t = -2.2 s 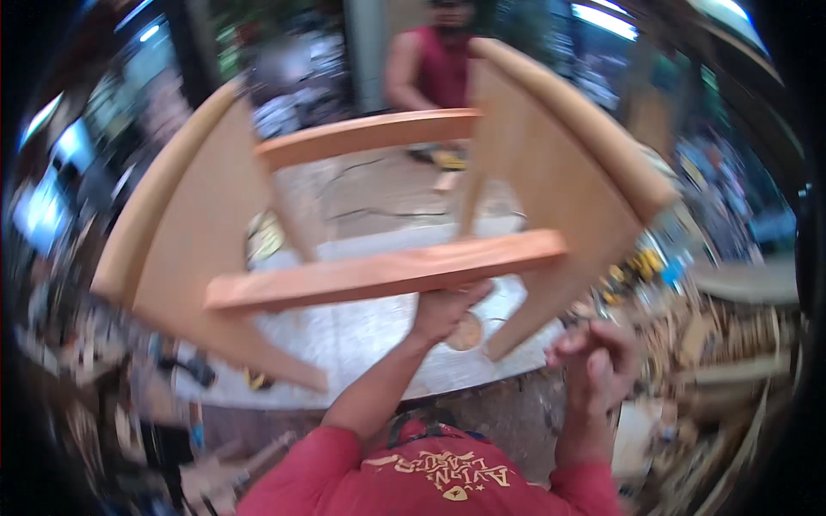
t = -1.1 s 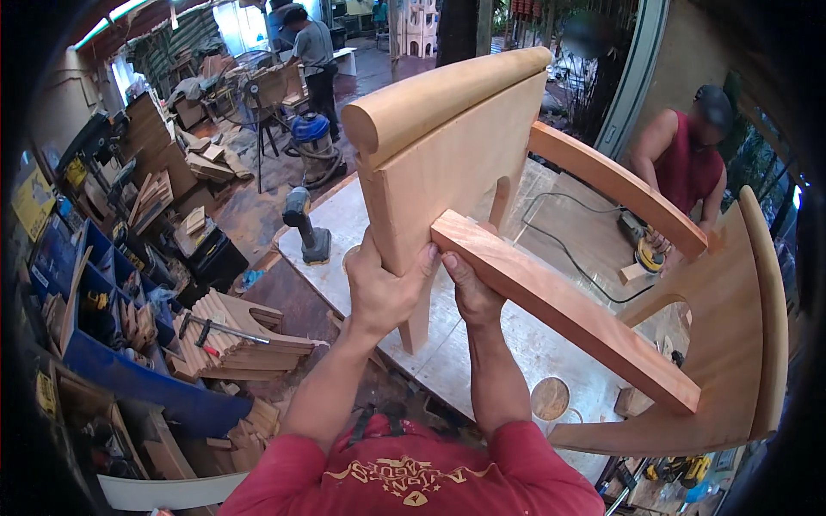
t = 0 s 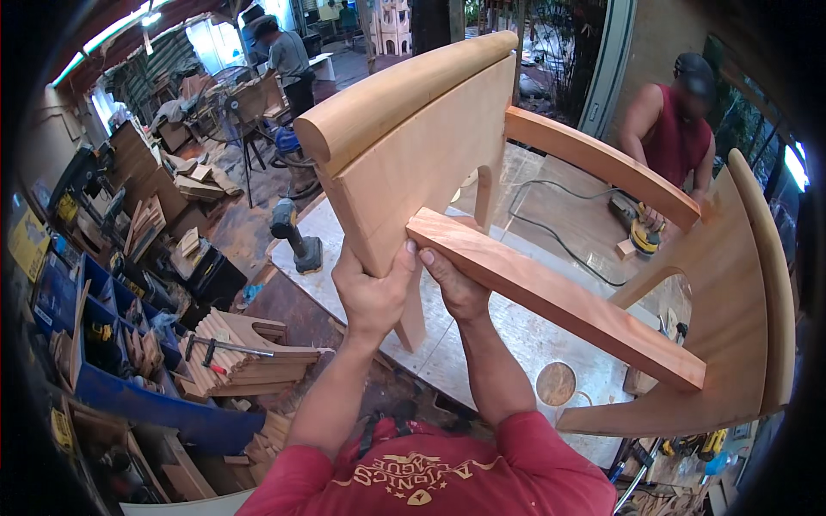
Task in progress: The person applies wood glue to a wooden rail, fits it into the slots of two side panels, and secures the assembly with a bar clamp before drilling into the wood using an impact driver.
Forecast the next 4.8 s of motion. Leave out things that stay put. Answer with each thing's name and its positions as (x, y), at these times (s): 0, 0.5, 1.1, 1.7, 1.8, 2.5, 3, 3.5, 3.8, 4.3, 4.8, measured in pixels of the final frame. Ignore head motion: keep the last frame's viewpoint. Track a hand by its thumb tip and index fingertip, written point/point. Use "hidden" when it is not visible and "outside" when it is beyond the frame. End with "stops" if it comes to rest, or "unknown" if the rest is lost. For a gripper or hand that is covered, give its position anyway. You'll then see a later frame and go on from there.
reddish wooden rail: (558, 294) (558, 293) (559, 297) (548, 298) (554, 297) (568, 303) (567, 307) stops
left hand: (409, 238)/(389, 220) (414, 252)/(387, 225) (409, 234)/(380, 213) (384, 230)/(354, 209) (392, 242)/(356, 213) (658, 396)/(669, 345) (674, 393)/(680, 357) (672, 392)/(677, 356) (671, 390)/(676, 359) (671, 391)/(676, 355) (677, 388)/(681, 362)
right hand: (423, 250)/(429, 222) (423, 262)/(436, 222) (424, 251)/(427, 227) (398, 257)/(418, 219) (415, 278)/(441, 235) (660, 439)/(695, 434) (681, 401)/(696, 398) stops

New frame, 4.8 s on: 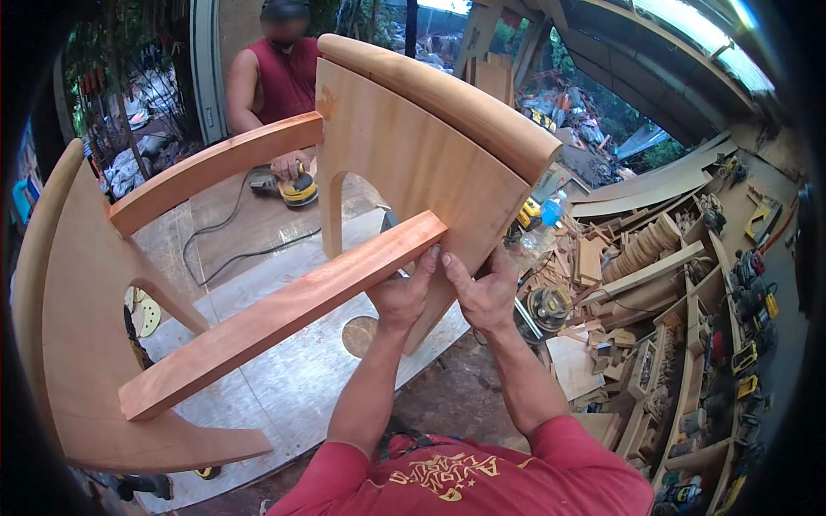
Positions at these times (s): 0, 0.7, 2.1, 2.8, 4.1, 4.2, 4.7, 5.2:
reddish wooden rail: (284, 313) (290, 312) (281, 315) (288, 309) (276, 317) (268, 306) stops
left hand: (434, 246)/(413, 229) (433, 251)/(390, 222) (431, 252)/(411, 236) (437, 250)/(412, 231) (421, 274)/(399, 245) (426, 286)/(398, 265) (292, 452)/(268, 442) (272, 494)/(263, 493)
right hand: (447, 255)/(463, 231) (449, 258)/(462, 233) (444, 252)/(458, 229) (443, 250)/(463, 229) (428, 270)/(447, 247) (432, 268)/(451, 249) (443, 296)/(465, 269) (394, 360)/(400, 342)

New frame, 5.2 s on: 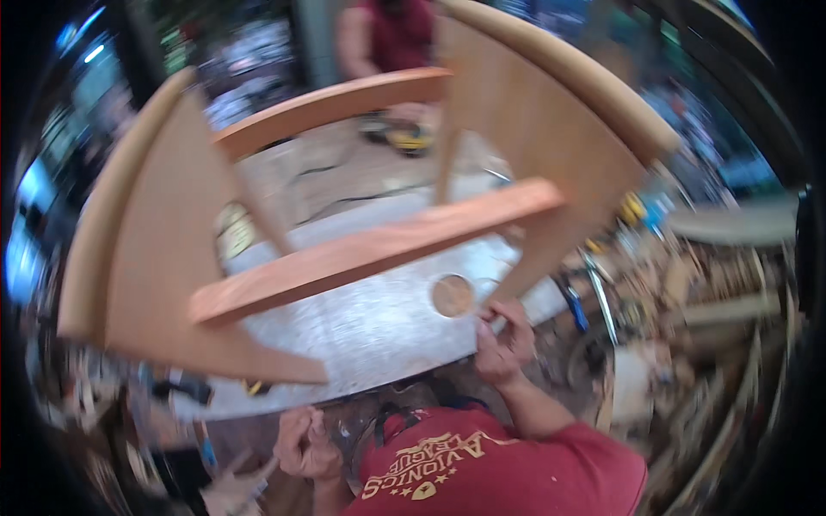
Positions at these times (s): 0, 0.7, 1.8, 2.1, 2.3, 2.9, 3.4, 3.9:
long bar clamp with blue handle: (594, 281) (581, 233) (685, 107) (716, 20) hidden hidden hidden hidden
left hand: (318, 417)/(309, 414) (475, 387)/(468, 388) (516, 498)/(506, 505) unknown
right hand: (485, 319)/(497, 302) (589, 287)/(598, 278) (672, 237)/(674, 221) (760, 138)/(771, 119) unknown

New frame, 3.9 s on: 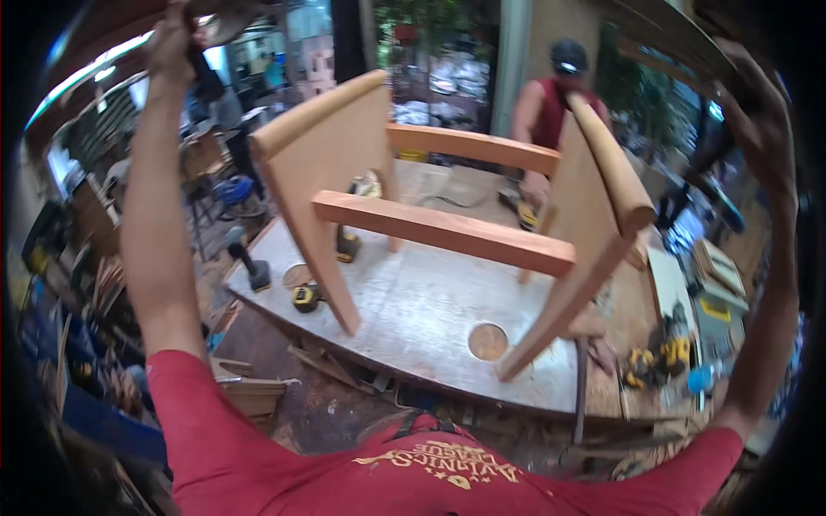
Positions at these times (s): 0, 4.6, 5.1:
long bar clamp with blue handle: (652, 28) (488, 116) (486, 115)
left hand: outside/(195, 3) (264, 98)/(285, 104) (259, 102)/(280, 107)
right hand: (719, 76)/(715, 42) (694, 204)/(694, 160) (655, 173)/(655, 150)

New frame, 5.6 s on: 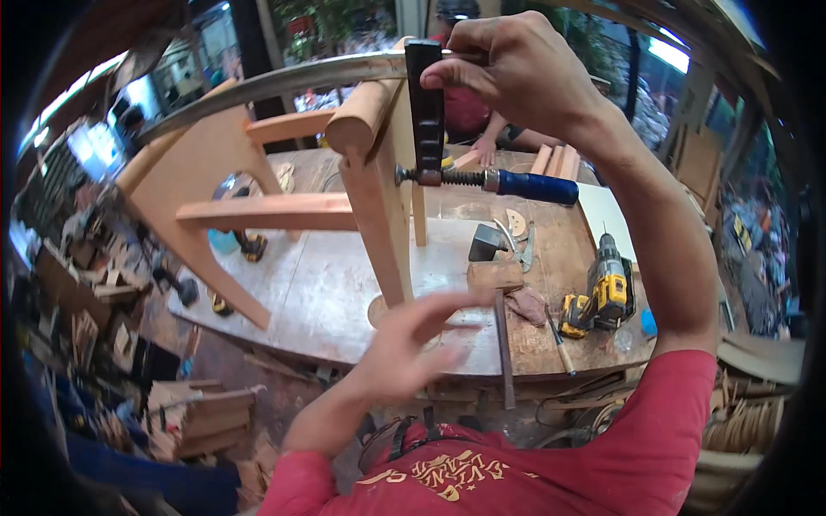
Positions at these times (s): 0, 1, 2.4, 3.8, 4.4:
long bar clamp with blue handle: (303, 77) (282, 88) (312, 71) (366, 59) (366, 59)
left hand: (471, 356)/(478, 289) (535, 186)/(526, 156) (558, 180)/(539, 157) (453, 379)/(450, 369) (513, 367)/(505, 360)
right hand: (431, 78)/(462, 69) (430, 75)/(453, 53) (452, 80)/(464, 55) (717, 282)/(727, 262) (568, 315)/(579, 303)

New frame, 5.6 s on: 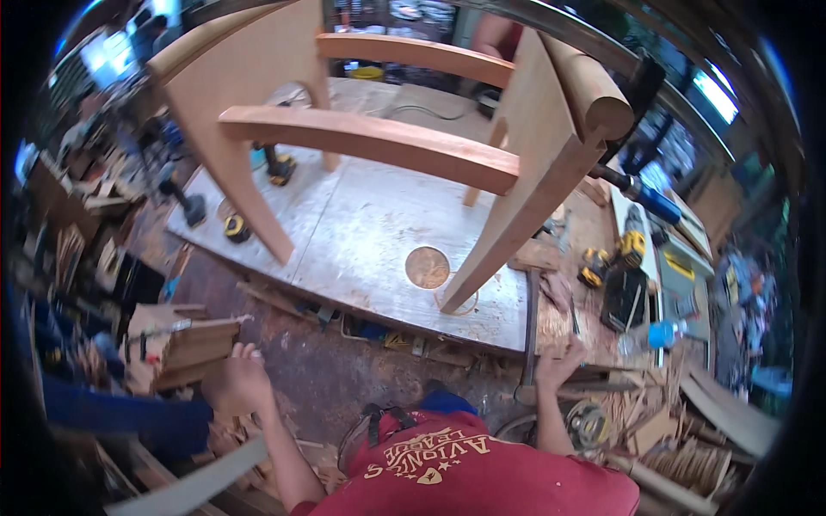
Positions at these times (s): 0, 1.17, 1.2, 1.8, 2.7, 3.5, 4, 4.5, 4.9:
gray and black impact driver: (183, 201) (168, 259) (184, 260) (502, 469) (589, 463) (607, 395) (594, 380) (594, 308) (578, 251)
black screw: hidden hidden hidden hidden hidden (560, 351) (534, 343) (536, 252) (526, 190)
left hand: (252, 350)/(240, 340) (160, 230)/(155, 224) (165, 242)/(158, 234) (504, 482)/(511, 447) (615, 307)/(612, 302) (552, 342)/(545, 325) (525, 337)/(516, 322) (545, 257)/(535, 243) (532, 195)/(528, 183)
right hand: (555, 345)/(571, 335) (341, 381)/(350, 360) (338, 384)/(349, 360) (478, 469)/(511, 454) (577, 463)/(587, 459) (582, 412)/(583, 390) (570, 398)/(565, 380) (585, 333)/(589, 310) (582, 277)/(585, 257)

